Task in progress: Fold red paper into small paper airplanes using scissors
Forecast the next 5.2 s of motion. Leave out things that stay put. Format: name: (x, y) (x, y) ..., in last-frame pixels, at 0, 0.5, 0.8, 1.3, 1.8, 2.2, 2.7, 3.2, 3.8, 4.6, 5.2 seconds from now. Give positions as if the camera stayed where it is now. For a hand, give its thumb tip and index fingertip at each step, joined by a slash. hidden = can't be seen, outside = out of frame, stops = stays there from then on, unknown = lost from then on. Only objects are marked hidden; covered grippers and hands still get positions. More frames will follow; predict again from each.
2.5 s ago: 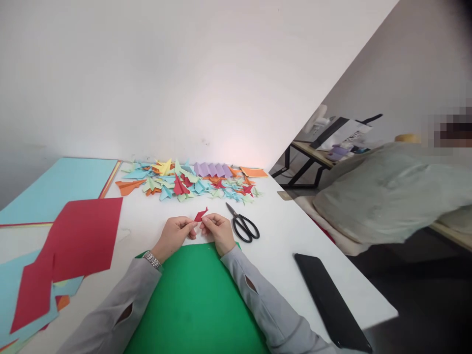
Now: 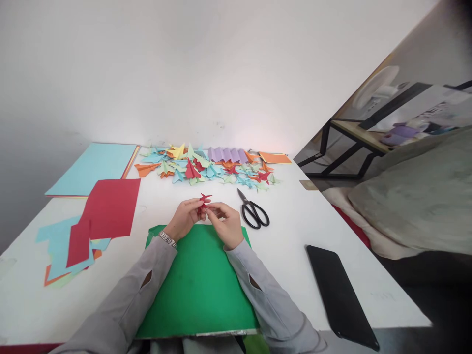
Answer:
black-handled scissors: (251, 209) (251, 209) (251, 209) (251, 209) (251, 209) (248, 208) (231, 239) (226, 259) (218, 256) stops
left hand: (204, 201)/(211, 200) (206, 204)/(211, 202) (207, 206)/(210, 204) (207, 207)/(207, 206) (202, 206)/(204, 204) (199, 206)/(203, 203) (201, 210)/(205, 206) (202, 210)/(206, 206) (205, 213)/(209, 209) stops
right hand: (207, 209)/(205, 207) (208, 210)/(205, 206) (210, 209)/(205, 207) (209, 213)/(203, 211) (232, 206)/(228, 202) (250, 215)/(252, 208) (227, 240)/(227, 232) (235, 251)/(212, 241) (213, 247)/(205, 240) (210, 247)/(205, 241) (209, 249)/(206, 242)

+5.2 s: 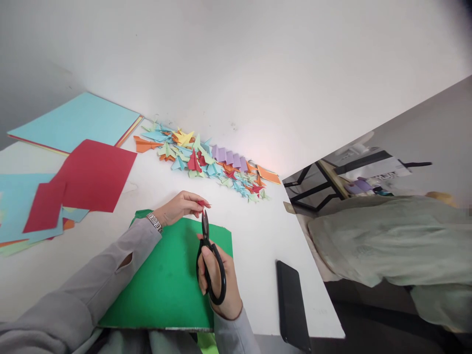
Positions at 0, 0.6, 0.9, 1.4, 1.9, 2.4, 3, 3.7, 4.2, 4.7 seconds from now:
small red paper airplane: (201, 205) (202, 206) (202, 206) (201, 207) (199, 208) (197, 209) (196, 212) stops
black-handled scissors: (209, 254) (210, 254) (211, 254) (211, 256) (214, 258) (218, 261) (221, 265) stops
left hand: (204, 210)/(209, 207) (203, 212)/(208, 209) (202, 212)/(208, 210) (202, 212)/(202, 212) (206, 216)/(198, 216) (202, 221)/(199, 219) (201, 224)/(198, 223) stops
right hand: (203, 246)/(196, 237) (203, 247)/(196, 239) (207, 246)/(196, 238) (206, 246)/(195, 239) (209, 248)/(198, 241) (211, 252)/(199, 244) (216, 255)/(200, 247) (214, 256)/(199, 250) (215, 256)/(201, 253) (214, 256)/(202, 254)

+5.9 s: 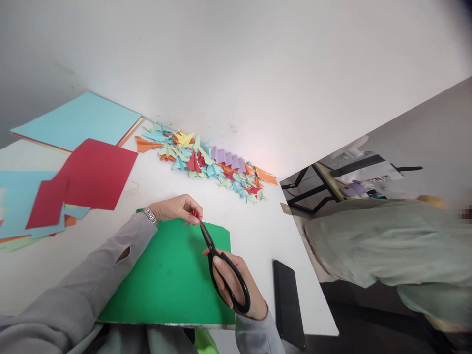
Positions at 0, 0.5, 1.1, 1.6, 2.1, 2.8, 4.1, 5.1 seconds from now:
small red paper airplane: (195, 213) (195, 215) (196, 215) (197, 211) (192, 191) (193, 195) stops
black-handled scissors: (220, 264) (220, 264) (219, 265) (223, 266) (220, 244) (211, 231) (212, 232) (214, 233)
left hand: (202, 226)/(198, 225) (202, 227)/(197, 227) (201, 228)/(198, 227) (202, 221)/(199, 221) (204, 189)/(203, 196) (200, 187)/(201, 198) (204, 200)/(200, 204) (196, 199)/(203, 202)
right hand: (213, 255)/(202, 254) (213, 256)/(202, 255) (212, 257)/(201, 256) (214, 259)/(204, 255) (238, 237)/(207, 230) (219, 217)/(188, 221) (211, 221)/(190, 224) (205, 227)/(192, 228)

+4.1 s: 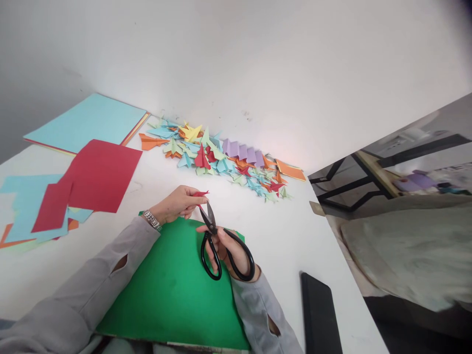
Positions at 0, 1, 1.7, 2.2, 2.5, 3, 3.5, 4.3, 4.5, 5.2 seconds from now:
small red paper airplane: (200, 195) (201, 196) (201, 197) (199, 200) (200, 200) (200, 200) (200, 200) (200, 200) (200, 199) (186, 180)
black-handled scissors: (220, 239) (222, 241) (224, 242) (222, 244) (221, 244) (221, 244) (221, 245) (221, 246) (220, 246) (243, 214)
left hand: (210, 201)/(207, 205) (200, 200)/(209, 204) (201, 202)/(208, 203) (200, 206)/(206, 208) (200, 206)/(206, 209) (199, 206)/(206, 208) (199, 206)/(206, 209) (200, 205)/(205, 208) (199, 205)/(206, 208) (187, 186)/(194, 180)
right hand: (218, 227)/(195, 228) (210, 234)/(196, 233) (212, 234)/(197, 235) (209, 237)/(196, 237) (207, 238)/(197, 237) (206, 237)/(198, 237) (206, 237)/(198, 240) (205, 235)/(199, 242) (205, 236)/(199, 242) (240, 217)/(244, 207)

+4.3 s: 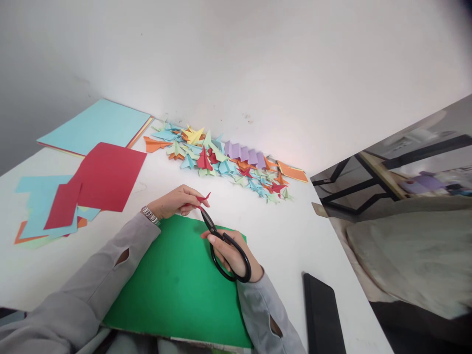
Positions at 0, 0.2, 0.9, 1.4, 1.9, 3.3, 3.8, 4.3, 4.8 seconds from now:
small red paper airplane: (202, 200) (202, 199) (189, 180) (191, 182) (198, 186) (200, 191) stops
black-handled scissors: (222, 244) (221, 243) (245, 215) (252, 217) stops
left hand: (202, 204)/(207, 208) (202, 205)/(208, 208) (189, 187)/(196, 181) (192, 187)/(197, 184) (199, 193)/(194, 197) (202, 196)/(207, 193) (206, 198)/(205, 192) stops
right hand: (207, 233)/(201, 240) (207, 234)/(201, 240) (242, 218)/(245, 208) (233, 209)/(230, 204) (201, 188)/(198, 193) (205, 194)/(203, 200) (215, 189)/(211, 194) (205, 194)/(205, 192) (206, 194)/(206, 194)

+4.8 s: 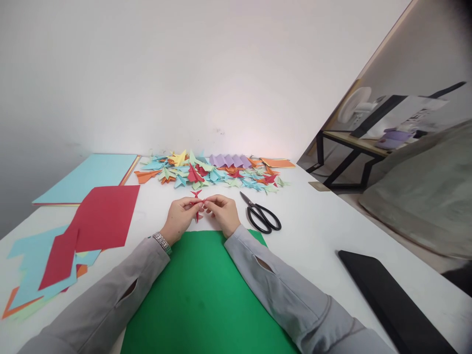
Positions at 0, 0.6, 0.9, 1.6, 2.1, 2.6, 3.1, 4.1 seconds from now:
left hand: (206, 203)/(205, 202) (203, 205)/(204, 203) (203, 205)/(203, 200) (201, 205)/(197, 192) (200, 208)/(197, 193) stops
right hand: (204, 202)/(204, 203) (204, 204)/(205, 205) (203, 204)/(204, 205) (200, 207)/(202, 208) (201, 207)/(201, 209) (201, 208)/(200, 209) (201, 208)/(200, 210) (200, 210)/(204, 218)

